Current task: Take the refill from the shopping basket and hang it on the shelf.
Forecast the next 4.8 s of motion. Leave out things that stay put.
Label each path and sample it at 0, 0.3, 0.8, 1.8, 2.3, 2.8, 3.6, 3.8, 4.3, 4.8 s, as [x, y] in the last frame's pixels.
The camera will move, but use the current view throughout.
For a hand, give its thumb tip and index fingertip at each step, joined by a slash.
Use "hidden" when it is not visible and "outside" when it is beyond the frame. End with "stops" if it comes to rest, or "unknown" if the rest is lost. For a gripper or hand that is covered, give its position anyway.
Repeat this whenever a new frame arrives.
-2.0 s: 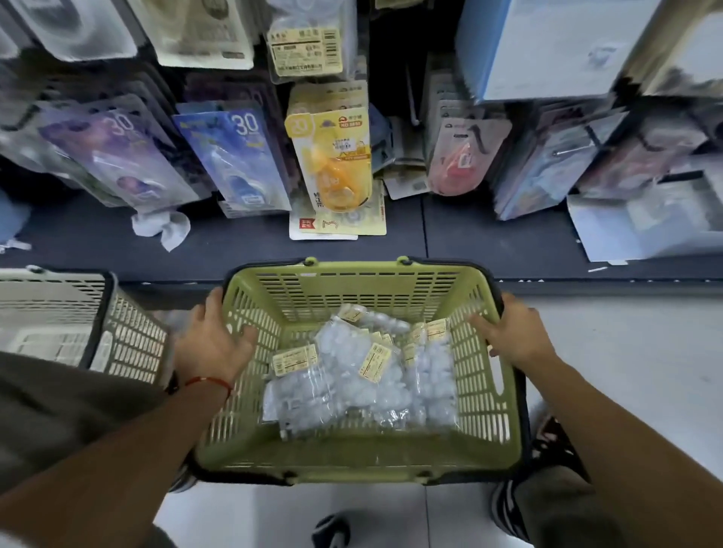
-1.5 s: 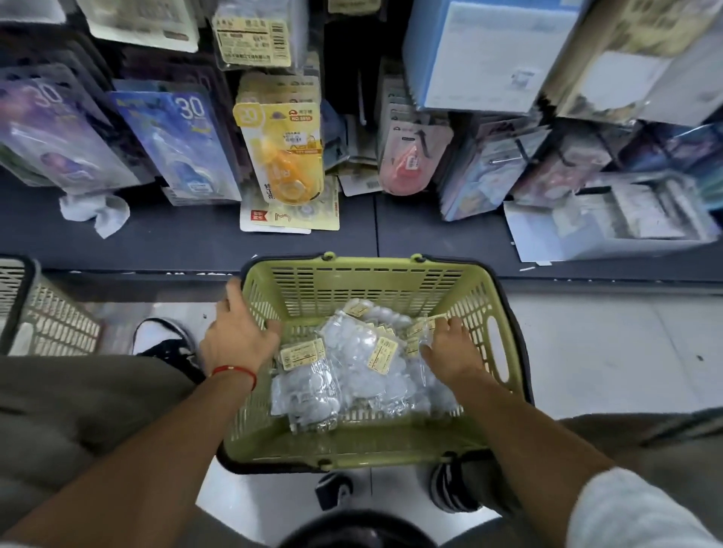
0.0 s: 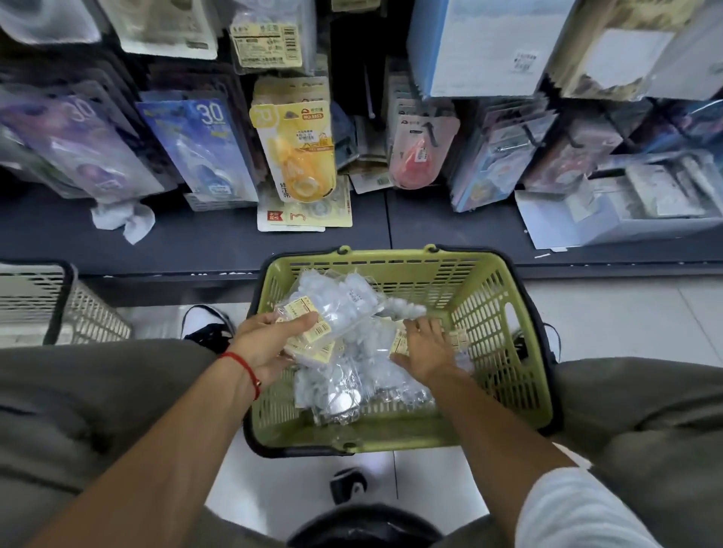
bunch of clear refill packs: [328, 313] [334, 307] [343, 236] outside outside [292, 11] outside outside [287, 36] outside
clear refill pack with yellow label: [382, 350] [390, 349] [440, 253] outside outside outside hidden hidden hidden hidden
left hand: [319, 324]/[304, 319] [326, 320]/[307, 310] [350, 267]/[316, 260] outside outside [329, 18]/outside outside outside outside outside
right hand: [391, 355]/[406, 322] [398, 368]/[403, 342] [428, 296]/[421, 260] outside outside outside/[340, 11] outside outside [318, 28]/[329, 44] outside

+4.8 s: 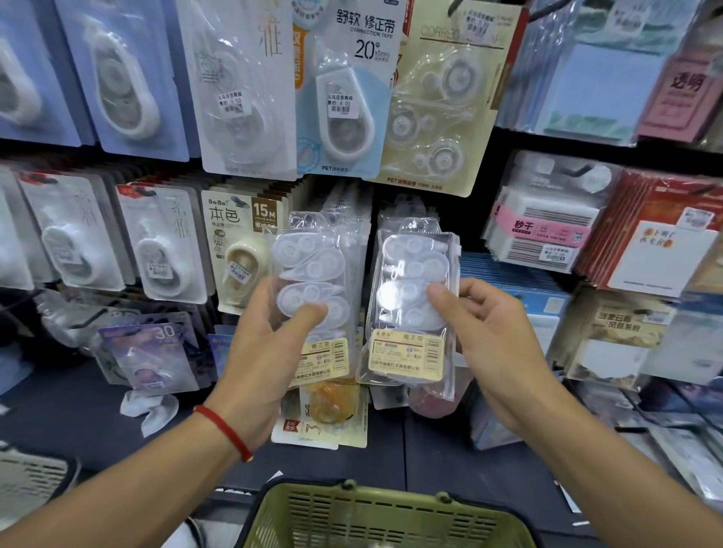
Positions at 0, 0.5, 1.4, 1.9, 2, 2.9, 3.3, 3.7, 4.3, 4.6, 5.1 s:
bunch of clear refill packs: [313, 303] [337, 305] [333, 268] [326, 253] [327, 252] [330, 341] stops
clear refill pack with yellow label: [411, 307] [403, 271] [403, 271] [409, 234] [410, 228] [398, 233] stops
bunch of clear refill packs: hidden hidden hidden hidden hidden outside outside outside outside outside [364, 507]
clear refill pack with yellow label: hidden hidden hidden hidden hidden hidden hidden outside outside outside [408, 522]
left hand: [324, 303]/[318, 273] [335, 318]/[329, 287] [346, 344]/[355, 287] [321, 344]/[349, 283] [318, 345]/[349, 284] outside outside outside outside outside/[322, 546] [395, 514]/[375, 477]
right hand: [434, 286]/[424, 295] [411, 310]/[415, 299] [426, 323]/[440, 283] [393, 303]/[386, 244] [401, 295]/[391, 235] outside outside outside outside outside [398, 457]/[412, 395]

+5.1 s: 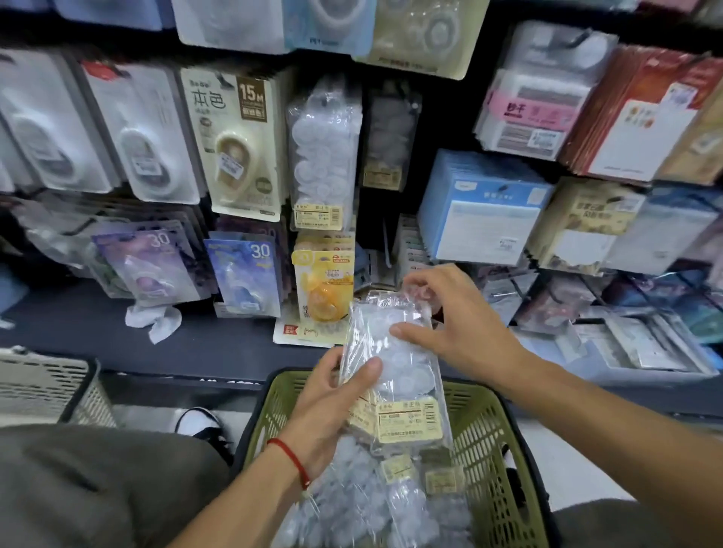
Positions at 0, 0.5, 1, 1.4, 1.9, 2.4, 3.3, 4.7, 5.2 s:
bunch of clear refill packs: [364, 367] [355, 213] [308, 164] [306, 171] [327, 183] [304, 163] [302, 169] [403, 189] [395, 144]
clear refill pack with yellow label: [401, 371] [407, 235] [419, 191] [395, 163] hidden hidden hidden hidden hidden
clear refill pack with yellow label: hidden hidden hidden hidden [400, 200] [409, 189] hidden hidden hidden
left hand: [390, 366]/[372, 350] [376, 213]/[347, 193] [304, 171]/[278, 150] [299, 161]/[269, 151] [318, 172]/[304, 169] [299, 156]/[281, 133] [310, 188]/[289, 158] [364, 231]/[363, 185] [322, 235]/[347, 179]
right hand: [392, 327]/[404, 280] [422, 224]/[408, 233] [433, 159]/[424, 177] [423, 172]/[428, 167] [414, 174]/[402, 178] [427, 159]/[414, 162] [422, 155]/[414, 167] [423, 166]/[415, 184] [381, 227]/[373, 166]

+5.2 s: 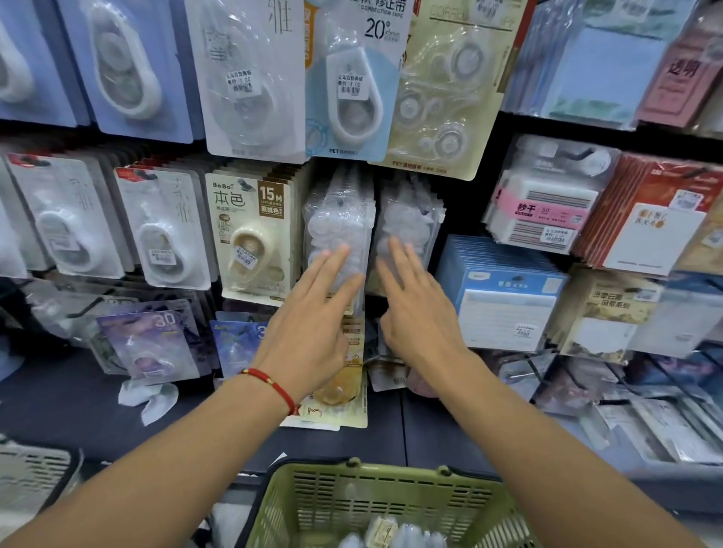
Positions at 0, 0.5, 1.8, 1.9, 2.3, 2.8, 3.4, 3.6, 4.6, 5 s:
bunch of clear refill packs: [407, 232] [405, 215] hidden hidden hidden hidden hidden hidden [397, 232] [397, 232]
bunch of clear refill packs: hidden hidden outside outside outside outside outside outside outside [379, 474]
clear refill pack with yellow label: hidden hidden outside outside outside outside outside outside outside [459, 493]
left hand: [334, 325]/[360, 268] [323, 330]/[354, 281] outside/[392, 544] outside outside outside outside outside outside [386, 482]/[417, 473]
right hand: [393, 311]/[385, 251] [396, 288]/[385, 236] outside outside outside outside outside/[418, 545] outside/[418, 539] [515, 536]/[500, 506] [472, 491]/[490, 473]

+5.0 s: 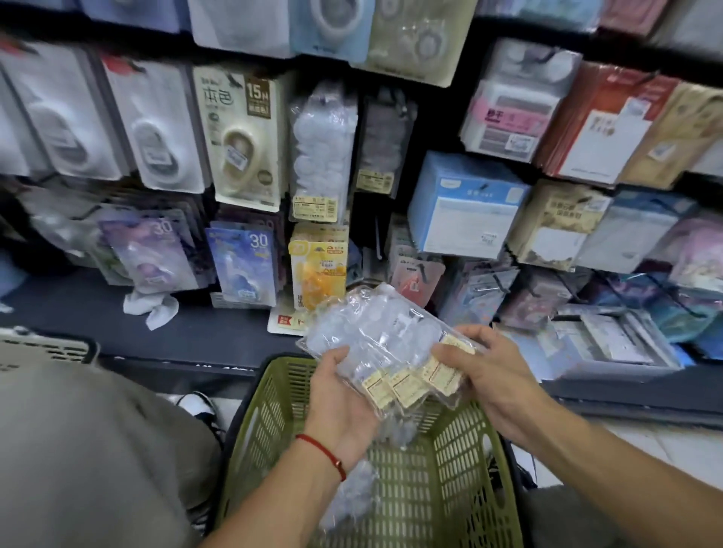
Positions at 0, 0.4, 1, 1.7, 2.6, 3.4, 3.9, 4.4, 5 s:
bunch of clear refill packs: [356, 345] [353, 288] [283, 163] [314, 196] [282, 184] [305, 198] [298, 196] [378, 202] [392, 180]
clear refill pack with yellow label: [416, 342] [402, 293] [407, 175] [387, 106] hidden hidden hidden hidden hidden
clear refill pack with yellow label: hidden hidden hidden hidden [399, 175] [391, 106] hidden hidden hidden
clear refill pack with yellow label: hidden hidden hidden hidden hidden [387, 200] [402, 173] [394, 114] hidden
left hand: [361, 349]/[387, 345] [384, 309]/[335, 264] [312, 177]/[248, 124] [347, 210]/[297, 161] [295, 206]/[277, 177] [331, 216]/[309, 181] [311, 224]/[304, 180] [352, 236]/[346, 199] [357, 245]/[360, 195]
right hand: [429, 351]/[445, 341] [407, 298]/[410, 294] [413, 171]/[417, 172] [360, 224]/[361, 234] [419, 184]/[408, 180] [402, 189]/[394, 216] [426, 172]/[402, 181] [391, 206]/[383, 213] [416, 173]/[413, 182]

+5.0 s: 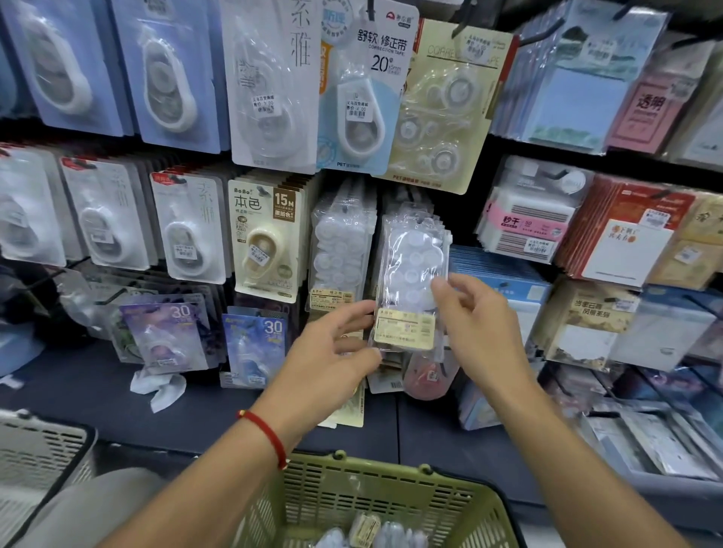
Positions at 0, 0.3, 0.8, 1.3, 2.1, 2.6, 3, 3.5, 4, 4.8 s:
bunch of clear refill packs: [410, 285] [406, 256] [403, 239] [401, 248] [401, 248] [401, 248] [401, 248] [401, 248] [401, 248] hidden
bunch of clear refill packs: hidden hidden [325, 535] [325, 535] outside outside outside outside [378, 442] [339, 289]
clear refill pack with yellow label: [387, 533] [387, 533] [387, 533] [387, 533] [387, 533] outside outside outside [387, 413] [422, 282]
left hand: [373, 351]/[378, 299] [333, 310]/[359, 259] [317, 324]/[348, 269] [290, 541]/[316, 513] outside outside outside [358, 542]/[354, 531] [381, 399]/[367, 390] [332, 272]/[337, 271]
right hand: [434, 278]/[431, 284] [401, 316]/[393, 271] [391, 306]/[386, 258] [377, 529]/[375, 532] outside outside outside outside/[397, 539] [412, 391]/[432, 380] [443, 282]/[433, 282]

